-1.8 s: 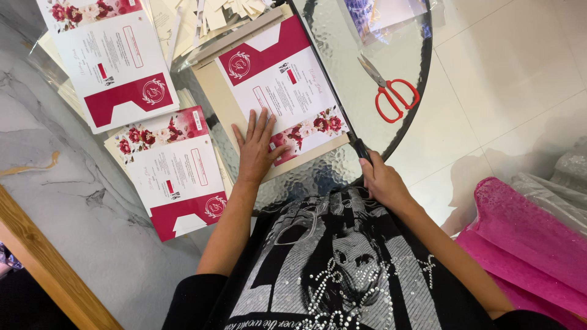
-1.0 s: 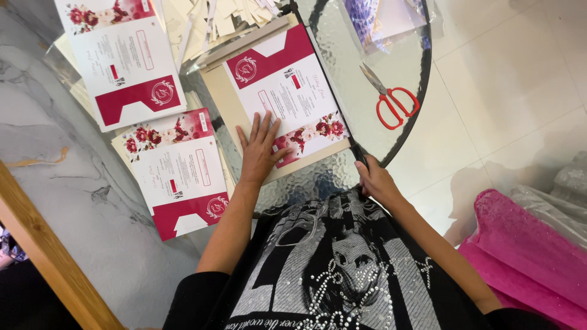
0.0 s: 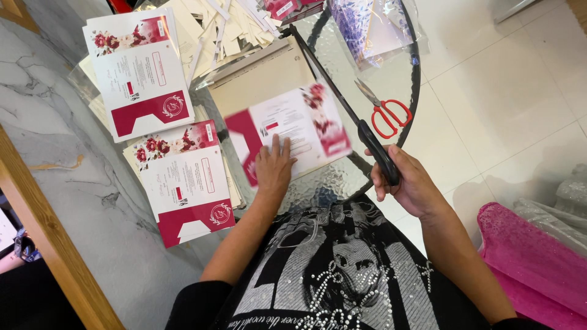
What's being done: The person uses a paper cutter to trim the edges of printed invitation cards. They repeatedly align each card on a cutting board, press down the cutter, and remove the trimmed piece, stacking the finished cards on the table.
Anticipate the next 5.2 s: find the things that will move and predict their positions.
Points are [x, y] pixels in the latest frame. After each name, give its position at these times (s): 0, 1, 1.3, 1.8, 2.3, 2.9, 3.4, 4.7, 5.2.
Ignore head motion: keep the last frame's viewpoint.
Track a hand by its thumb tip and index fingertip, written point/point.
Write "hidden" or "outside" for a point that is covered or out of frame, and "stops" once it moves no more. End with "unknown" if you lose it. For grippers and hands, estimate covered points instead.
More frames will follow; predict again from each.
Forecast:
red and white floral invitation card: [288, 134] [289, 126] [293, 116] [294, 111] [293, 110] [293, 111] [291, 108] stops
paper cutter blade arm with black handle: [345, 105] [345, 105] [344, 105] [344, 103] [345, 104] [342, 108] [339, 104] [336, 109] [335, 114]
left hand: [295, 159]/[286, 140] [297, 157]/[280, 127] [296, 148]/[286, 116] [296, 142]/[287, 110] [296, 141]/[287, 109] [295, 142]/[286, 110] [301, 159]/[284, 127] stops
right hand: [392, 146]/[367, 152] [389, 148]/[366, 155] [387, 150]/[368, 156] [386, 153]/[368, 157] [385, 157]/[369, 160] [378, 165]/[366, 167] [378, 162]/[366, 164] [363, 163]/[361, 170] [356, 168]/[357, 173]

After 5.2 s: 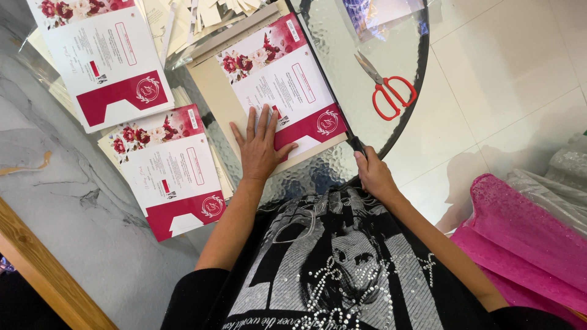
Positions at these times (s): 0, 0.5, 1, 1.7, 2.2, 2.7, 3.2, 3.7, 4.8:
red and white floral invitation card: [283, 86] [281, 92] [274, 111] [182, 204] [162, 187] [167, 177] stops
paper cutter blade arm with black handle: [332, 93] [323, 82] stops
left hand: [297, 144]/[278, 110] [294, 147]/[274, 113] [301, 183]/[302, 149] [194, 246]/[205, 228] [174, 234]/[182, 219] [178, 214]/[182, 197] [173, 101]/[143, 87] [177, 105]/[150, 88] [175, 105]/[142, 82]

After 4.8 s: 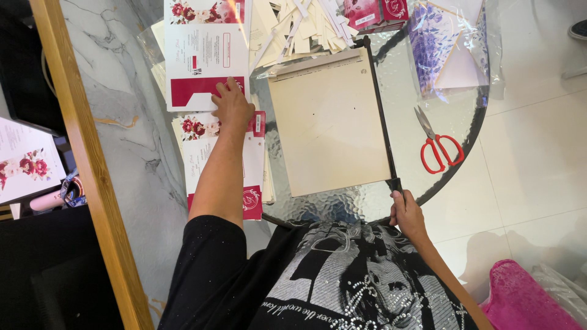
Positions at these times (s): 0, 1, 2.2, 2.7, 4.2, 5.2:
red and white floral invitation card: [206, 50] [206, 49] [207, 50] [207, 51] [330, 129] [327, 131]
paper cutter blade arm with black handle: [382, 122] [382, 122] [383, 123] [383, 122] [381, 123] [404, 130]
left hand: [248, 108]/[230, 83] [240, 104]/[228, 79] [246, 103]/[254, 87] [247, 110]/[254, 105] [288, 177]/[282, 171] [354, 158]/[348, 131]
right hand: [395, 191]/[390, 199] [394, 191]/[389, 200] [395, 192]/[390, 199] [395, 192]/[390, 199] [394, 190]/[390, 198] [424, 182]/[412, 195]

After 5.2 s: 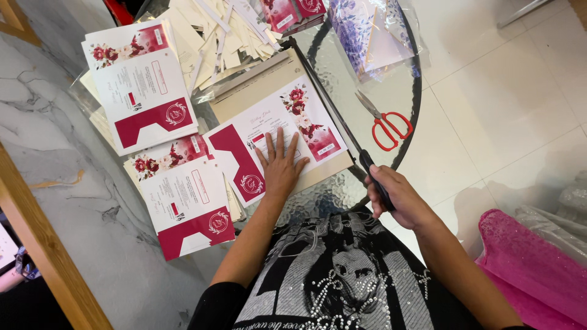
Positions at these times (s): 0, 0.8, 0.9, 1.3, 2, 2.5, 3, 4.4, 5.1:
red and white floral invitation card: [275, 139] [277, 128] stops
left hand: [309, 158]/[298, 134] [309, 146]/[301, 122] stops
right hand: [371, 167]/[365, 182] [372, 167]/[365, 180] [373, 166]/[366, 180] [374, 164]/[365, 178] [375, 165]/[367, 178] [375, 166]/[367, 178] [371, 170]/[364, 182] [363, 176]/[360, 189] [358, 176]/[357, 187]

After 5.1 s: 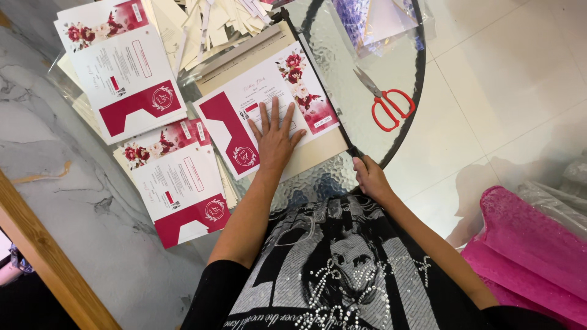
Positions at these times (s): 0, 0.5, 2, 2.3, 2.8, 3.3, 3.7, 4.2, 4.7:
red and white floral invitation card: [267, 110] [273, 114] [276, 128] [270, 115] [270, 109] stops
paper cutter blade arm with black handle: [327, 98] [336, 105] [338, 104] [338, 104] [336, 101] [333, 101] stops
left hand: [305, 129]/[293, 105] [300, 127]/[294, 104] [303, 144]/[295, 120] [297, 133]/[288, 106] [296, 126]/[288, 98] [295, 127]/[287, 99] [298, 130]/[287, 100] stops
right hand: [355, 159]/[354, 170] [371, 153]/[359, 168] [378, 153]/[363, 164] [375, 158]/[360, 165] [374, 159]/[360, 165] [371, 161]/[357, 168] [369, 160]/[357, 169] stops

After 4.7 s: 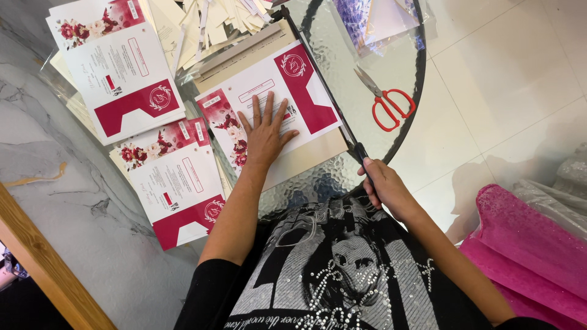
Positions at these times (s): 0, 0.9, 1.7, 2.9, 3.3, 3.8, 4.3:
red and white floral invitation card: [268, 110] [268, 110] [268, 112] [282, 113] [283, 106] stops
paper cutter blade arm with black handle: [331, 101] [327, 97] [332, 106] [341, 109] stops
left hand: [299, 131]/[287, 100] [300, 131]/[287, 101] [297, 131]/[287, 102] [293, 133]/[274, 106] [295, 125]/[276, 98] stops
right hand: [367, 159]/[359, 175] [360, 160]/[356, 175] [364, 161]/[356, 176] [379, 152]/[358, 170] [382, 151]/[359, 169] [382, 153]/[360, 170] [380, 160]/[360, 174]

